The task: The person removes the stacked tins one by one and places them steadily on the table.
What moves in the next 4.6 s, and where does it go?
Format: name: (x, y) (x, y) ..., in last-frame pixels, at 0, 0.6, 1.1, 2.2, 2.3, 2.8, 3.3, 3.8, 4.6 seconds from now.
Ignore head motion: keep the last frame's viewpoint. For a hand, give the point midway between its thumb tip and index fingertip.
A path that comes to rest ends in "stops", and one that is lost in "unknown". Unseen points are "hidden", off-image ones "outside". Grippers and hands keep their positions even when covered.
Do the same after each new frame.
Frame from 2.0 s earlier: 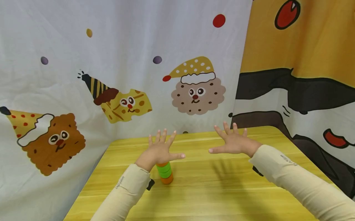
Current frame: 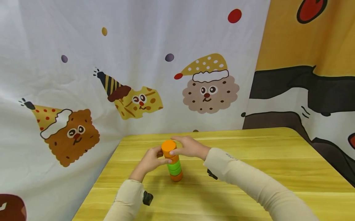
round orange tin: (169, 148) (169, 148) (172, 145) (186, 153) (187, 155) (190, 164) (191, 170) (192, 170) (193, 172)

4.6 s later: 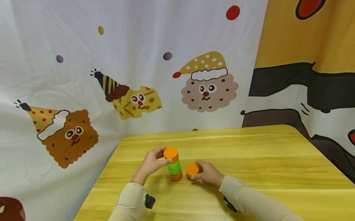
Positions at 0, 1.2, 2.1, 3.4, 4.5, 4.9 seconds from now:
round orange tin: (171, 154) (170, 154) (172, 151) (196, 155) (206, 164) (206, 167)
right hand: (193, 170) (171, 153) (172, 150) (196, 155) (206, 163) (207, 166)

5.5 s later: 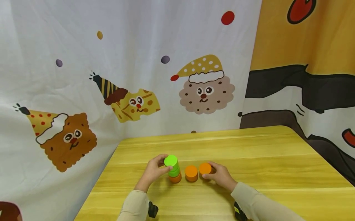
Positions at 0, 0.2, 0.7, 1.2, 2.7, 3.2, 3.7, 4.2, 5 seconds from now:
round green tin: (171, 163) (171, 163) (171, 163) (171, 163) (171, 162) (172, 161) (180, 160) (194, 161) (217, 161)
left hand: (172, 162) (172, 162) (172, 162) (172, 163) (175, 168) stops
right hand: (206, 170) (206, 170) (206, 172) (204, 163) (172, 161) (172, 160) (180, 160) (194, 161) (217, 161)

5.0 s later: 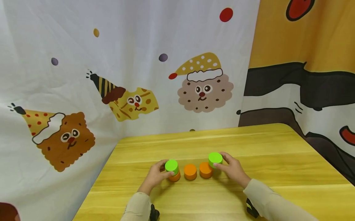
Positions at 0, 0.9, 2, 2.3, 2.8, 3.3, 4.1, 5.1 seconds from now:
round green tin: (215, 160) (220, 166) stops
right hand: (216, 160) (221, 166) (222, 168) (223, 164) (210, 154) (184, 161) (174, 167) (173, 164)

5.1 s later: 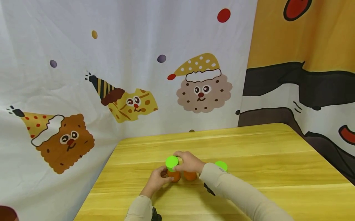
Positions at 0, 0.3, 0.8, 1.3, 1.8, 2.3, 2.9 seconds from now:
round green tin: (172, 163) (175, 160) (186, 157) (205, 156) (223, 156) (236, 160) (237, 167)
right hand: (172, 164) (175, 162) (187, 158) (205, 156) (223, 156) (238, 160) (238, 168)

